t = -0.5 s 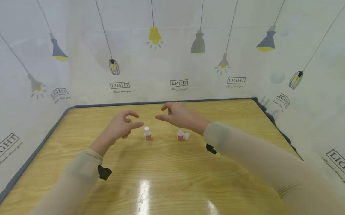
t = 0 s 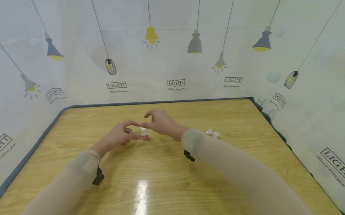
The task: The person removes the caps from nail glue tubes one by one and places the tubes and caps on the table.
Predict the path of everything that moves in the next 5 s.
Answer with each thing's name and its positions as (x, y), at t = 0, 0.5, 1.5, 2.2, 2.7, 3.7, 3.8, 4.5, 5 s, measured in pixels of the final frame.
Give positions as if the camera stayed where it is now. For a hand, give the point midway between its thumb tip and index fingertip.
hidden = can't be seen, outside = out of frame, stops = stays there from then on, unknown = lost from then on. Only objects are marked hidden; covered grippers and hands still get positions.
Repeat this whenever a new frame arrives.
left hand: (143, 129) (148, 134) stops
right hand: (145, 121) (143, 128) stops

